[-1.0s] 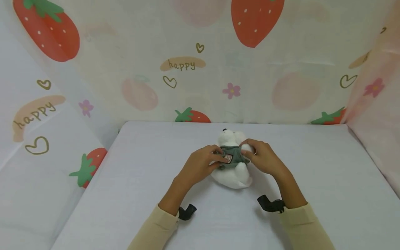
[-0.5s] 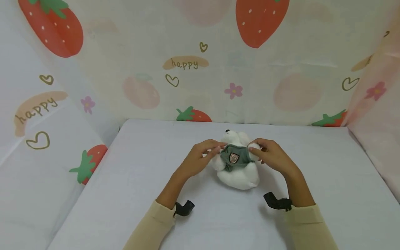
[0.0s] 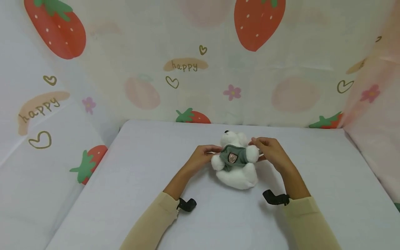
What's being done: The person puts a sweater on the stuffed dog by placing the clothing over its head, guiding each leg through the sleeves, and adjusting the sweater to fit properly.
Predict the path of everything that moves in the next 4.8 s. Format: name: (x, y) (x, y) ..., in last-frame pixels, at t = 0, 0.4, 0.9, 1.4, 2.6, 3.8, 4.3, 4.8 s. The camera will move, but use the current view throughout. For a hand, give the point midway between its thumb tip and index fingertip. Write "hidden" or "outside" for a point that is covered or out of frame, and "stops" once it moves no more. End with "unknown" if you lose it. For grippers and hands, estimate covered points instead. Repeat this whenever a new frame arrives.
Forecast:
left hand: (218, 150) (222, 149) (219, 147) (216, 144) (232, 163) (215, 168) (213, 173) (217, 160)
right hand: (244, 142) (239, 149) (242, 147) (242, 152) (239, 160) (253, 163) (251, 171) (247, 148)

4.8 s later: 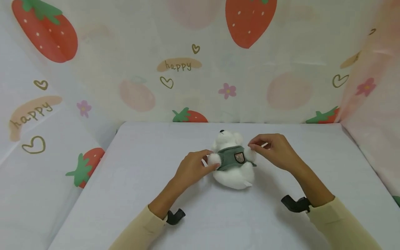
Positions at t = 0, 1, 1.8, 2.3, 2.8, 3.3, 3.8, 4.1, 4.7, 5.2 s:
white stuffed dog: (232, 160) (234, 160) (231, 160) (231, 160) (229, 160) (229, 161) (231, 159) (238, 158) stops
small green sweater with patch: (232, 157) (232, 155) (228, 154) (227, 154) (227, 157) (224, 157) (230, 153) (237, 150) (240, 151) (240, 151)
left hand: (213, 159) (216, 158) (223, 165) (222, 166) (219, 154) (222, 146) (216, 141) (221, 151) (218, 156) (222, 148)
right hand: (243, 147) (223, 140) (230, 146) (229, 144) (228, 145) (232, 151) (243, 152) (246, 151) (245, 152) (243, 146)

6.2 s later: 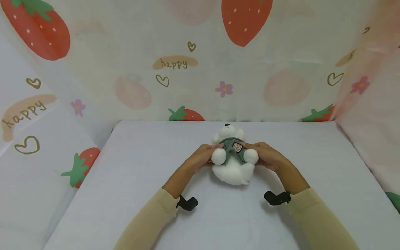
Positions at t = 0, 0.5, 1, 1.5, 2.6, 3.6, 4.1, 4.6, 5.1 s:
white stuffed dog: (233, 155) (228, 147) (227, 157) (227, 159) (227, 158) (227, 159) (228, 162) stops
small green sweater with patch: (233, 148) (228, 161) hidden hidden hidden hidden (227, 146) stops
left hand: (219, 147) (217, 143) (219, 152) (218, 157) (209, 147) (208, 157) (211, 171) (206, 160) (205, 159)
right hand: (236, 147) (233, 147) (232, 147) (230, 146) (234, 148) (237, 157) (237, 169) (240, 155) (239, 156)

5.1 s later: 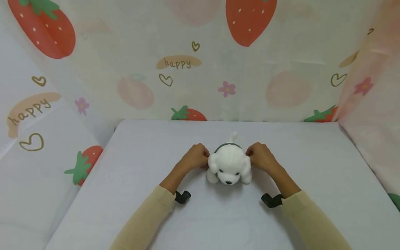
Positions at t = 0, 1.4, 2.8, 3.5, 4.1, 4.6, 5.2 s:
left hand: (207, 159) (209, 149) (216, 163) (220, 161) (216, 161) (212, 165) (210, 163)
right hand: (241, 156) (240, 155) (237, 153) (228, 151) (238, 160) (229, 163) (236, 156)

